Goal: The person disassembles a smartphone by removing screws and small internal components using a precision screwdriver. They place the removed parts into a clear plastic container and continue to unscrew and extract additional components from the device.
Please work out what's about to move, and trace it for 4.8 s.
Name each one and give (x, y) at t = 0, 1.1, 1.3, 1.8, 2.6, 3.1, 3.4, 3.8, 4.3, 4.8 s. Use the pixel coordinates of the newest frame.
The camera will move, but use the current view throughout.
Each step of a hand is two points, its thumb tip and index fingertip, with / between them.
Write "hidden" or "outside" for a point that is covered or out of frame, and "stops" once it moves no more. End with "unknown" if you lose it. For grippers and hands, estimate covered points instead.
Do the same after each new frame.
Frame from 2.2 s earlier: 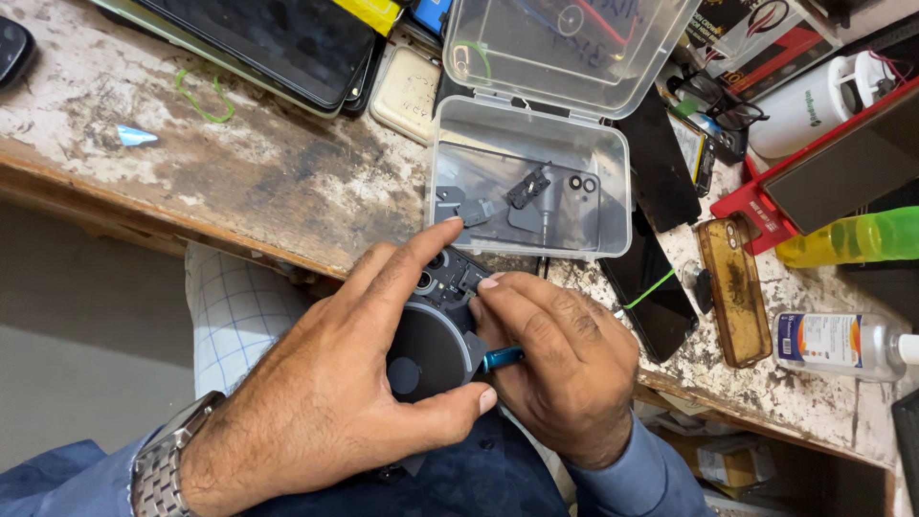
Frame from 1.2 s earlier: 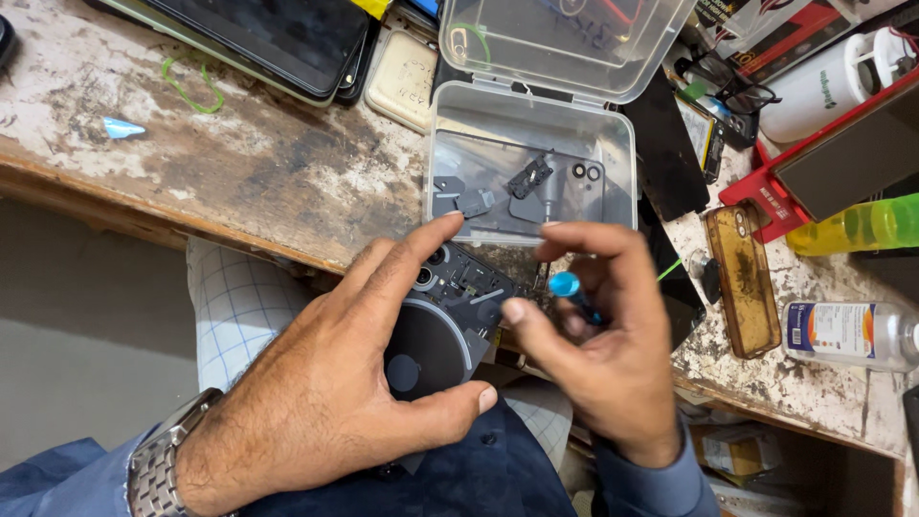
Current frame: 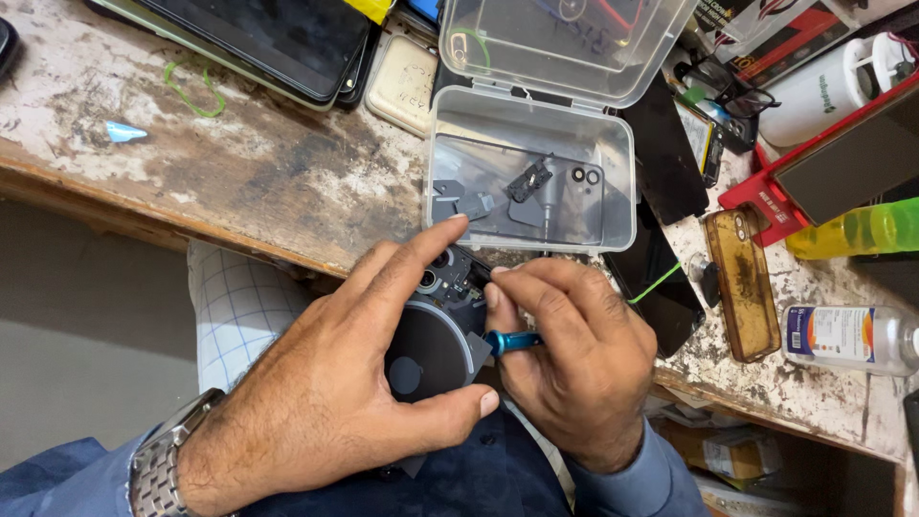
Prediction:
opened dark smartphone: (428, 349) (438, 339) (435, 336) (418, 324) (418, 290) (386, 267) (380, 272) (375, 272) (374, 253) (370, 258)
blue precision screwdriver: (514, 342) (585, 345) (572, 356) (628, 329) (620, 315) (874, 274) (632, 210) (571, 198) (568, 206) (549, 208)
clear plastic hinged container: (537, 135) (528, 143) (536, 148) (550, 157) (535, 163) stops
small black square component: (481, 271) (533, 307) (525, 315) (601, 286) (587, 300) stops
left hand: (481, 405)/(451, 218) (482, 433)/(416, 229) (471, 417)/(414, 215) (428, 377)/(395, 186) (421, 343)/(395, 120) (382, 288)/(369, 99) (381, 302)/(370, 103) (386, 316)/(370, 101) (393, 308)/(358, 90) (390, 306)/(360, 97)
right hand: (491, 289)/(502, 275) (548, 315)/(553, 303) (534, 323)/(540, 316) (615, 296)/(625, 290) (604, 309)/(608, 289) (847, 253)/(810, 240) (588, 225)/(583, 194) (540, 221)/(542, 193) (545, 223)/(547, 198) (540, 230)/(555, 196)

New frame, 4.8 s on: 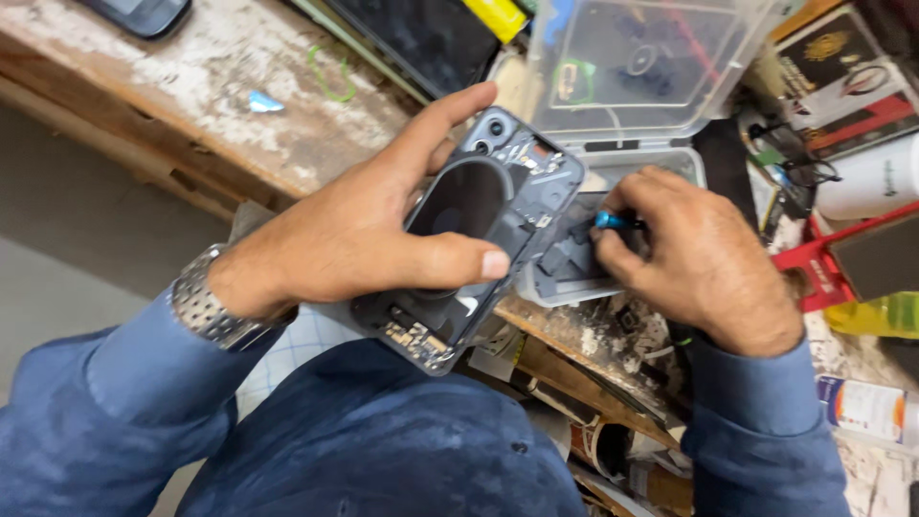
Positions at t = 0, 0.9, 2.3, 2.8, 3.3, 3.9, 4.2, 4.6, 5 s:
opened dark smartphone: (471, 227) (466, 228) (468, 231) (464, 231) (461, 235) (459, 245) stops
blue precision screwdriver: (615, 221) (651, 215) (600, 197) (619, 183) (758, 184) (820, 170) (681, 216) (666, 209) (657, 211)
clear plastic hinged container: (615, 169) (615, 169) (615, 169) (615, 169) (615, 169) (615, 169) (615, 169) (623, 192) (615, 195)
left hand: (491, 270)/(486, 85) (483, 259)/(485, 86) (482, 261)/(488, 84) (476, 262)/(482, 86) (469, 265)/(478, 95) (466, 278)/(474, 99) stops
right hand: (604, 240)/(621, 212) (643, 234)/(646, 206) (586, 209)/(592, 179) (616, 193)/(598, 160) (726, 173)/(713, 164) (771, 170)/(751, 156) (656, 233)/(658, 177) (625, 258)/(638, 186) (625, 287)/(638, 194)

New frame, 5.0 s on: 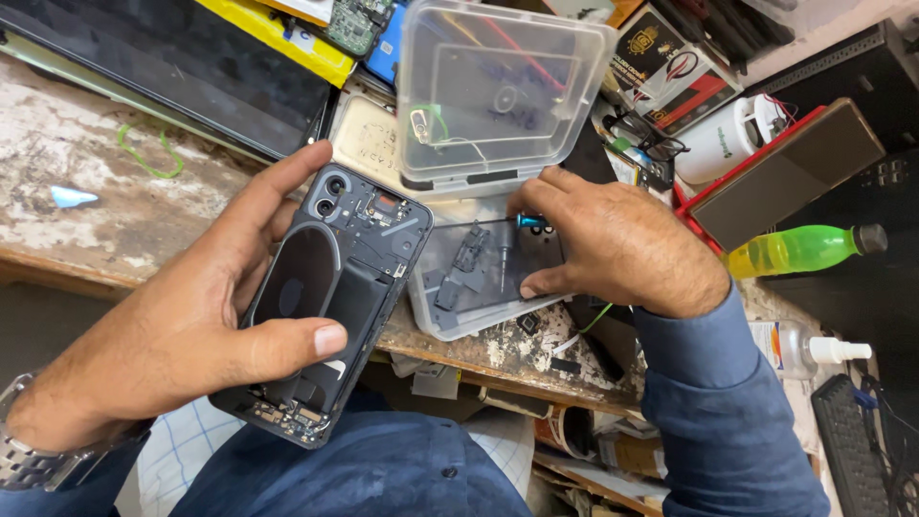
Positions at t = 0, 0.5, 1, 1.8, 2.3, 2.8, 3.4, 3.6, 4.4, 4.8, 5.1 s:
opened dark smartphone: (324, 302) (322, 303) (321, 305) (319, 304) (323, 299) (326, 291) (273, 243) (306, 249) (337, 274) (389, 333) (377, 338)
blue precision screwdriver: (533, 221) (545, 226) (597, 217) (631, 293) (739, 214) (733, 236) (846, 327) (738, 366) (740, 365) (871, 371) (720, 283)
clear plastic hinged container: (482, 218) (497, 201) stops
transparent phone back cover: (491, 263) (489, 260) (495, 220) (546, 227) (719, 102) (651, 163) (776, 237) (717, 301) (691, 319) (739, 354) hidden
left hand: (338, 337)/(319, 157) (332, 337)/(320, 159) (329, 336)/(321, 158) (317, 331)/(323, 158) (314, 330)/(324, 161) (312, 328)/(332, 166) (336, 316)/(346, 175) (354, 323)/(367, 183) (383, 332)/(391, 182) (375, 367)/(392, 204) (375, 371)/(374, 200)
right hand: (522, 298)/(514, 208) (523, 256)/(524, 209) (569, 225)/(581, 203) (602, 237)/(637, 233) (683, 195)/(703, 208) (689, 222)/(689, 226) (808, 293)/(825, 296) (737, 343)/(753, 341) (730, 366)/(725, 353) outside/(889, 371) (706, 272)/(797, 234)

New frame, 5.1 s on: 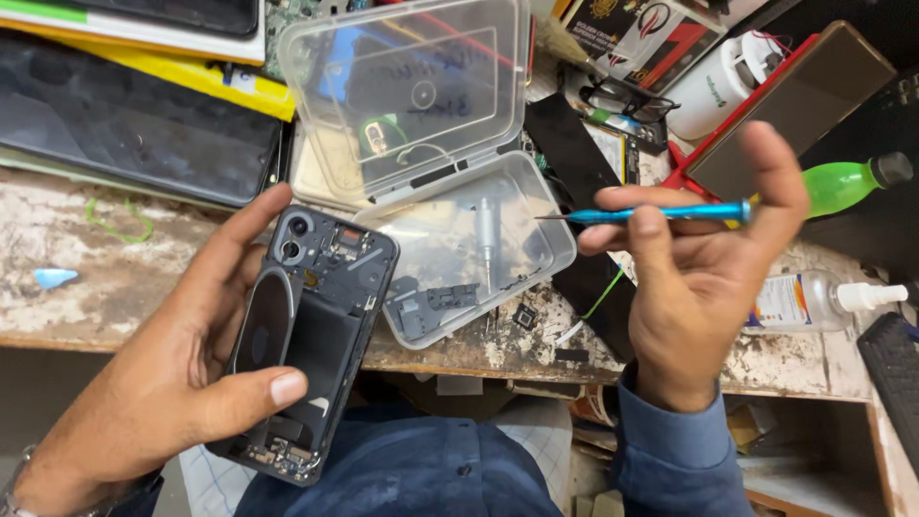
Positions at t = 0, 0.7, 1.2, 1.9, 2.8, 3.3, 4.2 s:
opened dark smartphone: (304, 342) (269, 315) (258, 298) (261, 303) (311, 352) (301, 340) (289, 334)
blue precision screwdriver: (663, 214) (575, 200) (507, 231) (590, 191) (588, 196) (575, 199) (586, 192)
left hand: (300, 378)/(278, 196) (261, 369)/(221, 171) (274, 372)/(220, 160) (289, 369)/(228, 164) (250, 286)/(267, 237) (250, 302)/(258, 233) (259, 309)/(250, 224)
right hand: (645, 205)/(742, 142) (557, 197)/(616, 152) (483, 245)/(524, 160) (568, 189)/(642, 107) (571, 209)/(626, 128) (560, 210)/(606, 134) (568, 195)/(628, 132)

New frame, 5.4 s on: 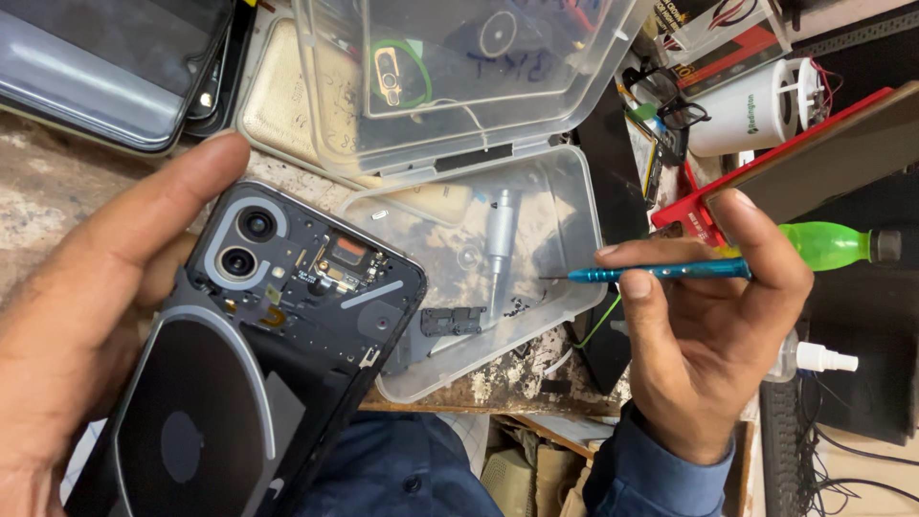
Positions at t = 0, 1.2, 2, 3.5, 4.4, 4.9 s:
opened dark smartphone: (247, 376) (261, 370) (253, 352) (275, 352) (263, 366) (292, 355)
blue precision screwdriver: (653, 271) (737, 281) (571, 235) (756, 272) (708, 300) (684, 297)
left hand: (189, 256)/(217, 156) (324, 483)/(244, 121) (313, 479)/(238, 120) (308, 503)/(260, 105) (305, 486)/(226, 109) (318, 464)/(259, 101)
right hand: (628, 268)/(731, 217) (675, 269)/(747, 234) (590, 270)/(524, 268) (731, 283)/(755, 208) (686, 292)/(808, 257) (682, 279)/(766, 262)

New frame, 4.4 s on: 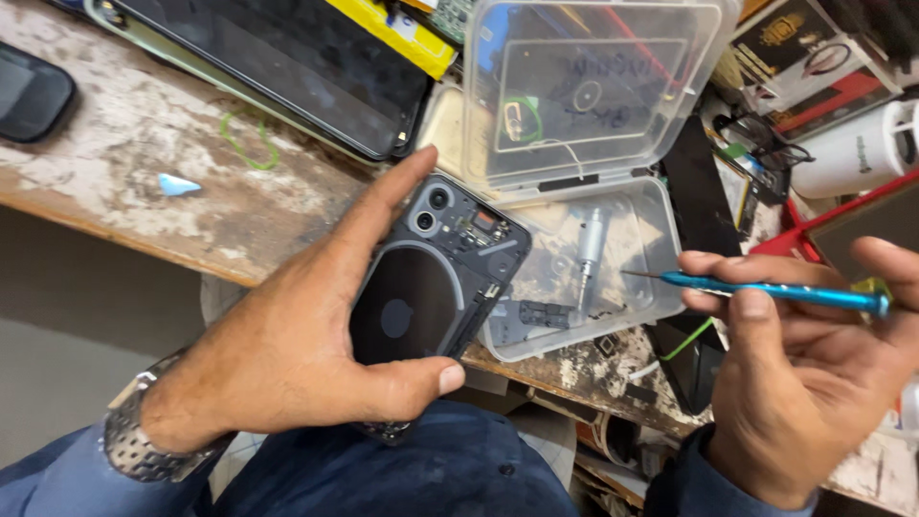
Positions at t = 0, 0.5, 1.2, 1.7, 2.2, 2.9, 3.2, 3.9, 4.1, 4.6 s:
opened dark smartphone: (424, 294) (437, 296) (427, 303) (424, 304) (430, 303) (432, 295) (438, 301) (436, 307) (438, 304) (446, 287)
blue precision screwdriver: (768, 290) (739, 280) (736, 295) (693, 303) (709, 309) (720, 259) (762, 271) (784, 324) (782, 327) (761, 363)
left hand: (441, 381)/(418, 144) (448, 374)/(430, 142) (436, 360)/(426, 139) (435, 359)/(424, 141) (445, 361)/(427, 141) (441, 352)/(422, 139) (450, 372)/(434, 144) (467, 368)/(435, 147) (470, 369)/(437, 147) (480, 349)/(427, 119)
right hand: (746, 283)/(858, 248) (735, 265)/(810, 248) (748, 292)/(834, 258) (703, 297)/(782, 270) (719, 305)/(801, 289) (722, 248)/(785, 222) (772, 262)/(824, 234) (799, 326)/(851, 287) (796, 320)/(853, 286) (782, 332)/(807, 307)

